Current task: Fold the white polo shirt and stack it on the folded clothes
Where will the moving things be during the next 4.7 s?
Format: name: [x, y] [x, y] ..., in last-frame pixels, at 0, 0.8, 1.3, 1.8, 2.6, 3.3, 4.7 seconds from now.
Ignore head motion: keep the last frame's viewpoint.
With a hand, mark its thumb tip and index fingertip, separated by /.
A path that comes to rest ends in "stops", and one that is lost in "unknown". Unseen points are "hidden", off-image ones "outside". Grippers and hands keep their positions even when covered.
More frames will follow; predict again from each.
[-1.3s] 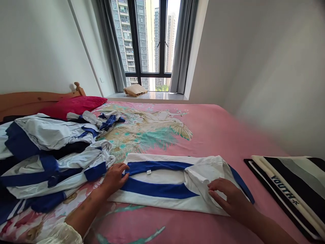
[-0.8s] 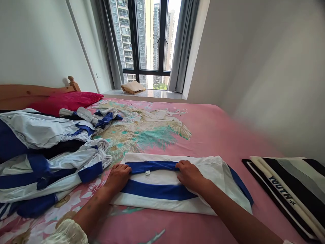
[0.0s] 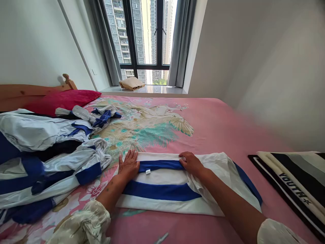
left hand: [140, 162]/[141, 153] [157, 184]/[161, 181] [174, 169]/[176, 166] [132, 168]/[132, 158] [131, 153]/[127, 157] [133, 153]/[129, 154] unknown
right hand: [181, 161]/[179, 159] [168, 167]/[164, 162] unknown

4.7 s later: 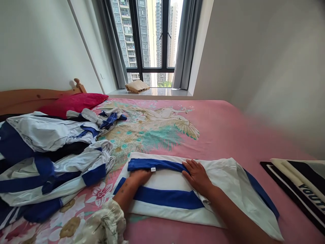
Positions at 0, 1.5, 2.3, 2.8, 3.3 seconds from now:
right hand: [184, 171]/[183, 163] [146, 169]/[145, 161] [144, 164]/[144, 158] [170, 170]/[168, 162] [178, 166]/[177, 159]

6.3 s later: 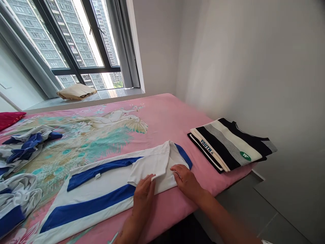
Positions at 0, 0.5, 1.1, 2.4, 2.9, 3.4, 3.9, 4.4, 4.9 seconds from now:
left hand: [154, 182]/[156, 176] [157, 190]/[161, 184] [156, 191]/[161, 182] unknown
right hand: [175, 173]/[170, 171] [177, 160]/[168, 158] [168, 155]/[163, 149] [173, 145]/[170, 137] [174, 143]/[169, 139] [153, 158]/[155, 150] [159, 158]/[158, 152] [158, 156]/[161, 148] [142, 179]/[144, 162]

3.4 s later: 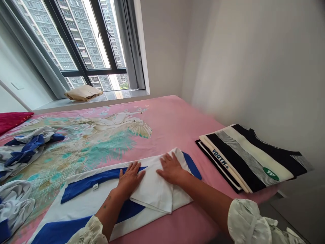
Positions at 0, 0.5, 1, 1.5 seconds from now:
left hand: [143, 170]/[142, 163] [135, 167]/[139, 164] [148, 165]/[147, 158] [147, 165]/[147, 160]
right hand: [157, 169]/[160, 158] [165, 170]/[163, 161] [163, 167]/[167, 157] [144, 196]/[147, 173]

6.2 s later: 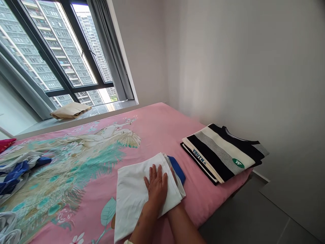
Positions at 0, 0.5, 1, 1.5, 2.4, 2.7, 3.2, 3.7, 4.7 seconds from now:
left hand: [163, 175]/[159, 167] [163, 175]/[159, 167] [168, 182]/[163, 172] [169, 217]/[167, 194] [166, 191]/[166, 182] [156, 182]/[158, 180] [153, 183]/[154, 180] [157, 180]/[159, 178] [166, 189]/[169, 189]

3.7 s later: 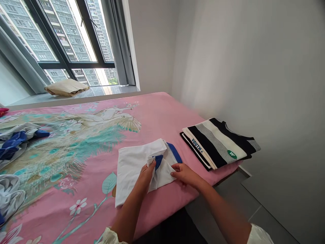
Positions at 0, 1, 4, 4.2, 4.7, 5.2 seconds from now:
white polo shirt with blue stripes: [146, 168] [148, 169] [127, 196] [132, 191] [127, 196] [126, 196]
left hand: [158, 159]/[159, 159] [166, 168]/[168, 169] outside outside/[38, 235] outside/[41, 238] [35, 237]/[45, 223]
right hand: [172, 175]/[171, 169] [176, 177]/[176, 178] [180, 173]/[184, 173] [146, 194]/[148, 193] [104, 209]/[107, 209] [105, 209]/[102, 205]

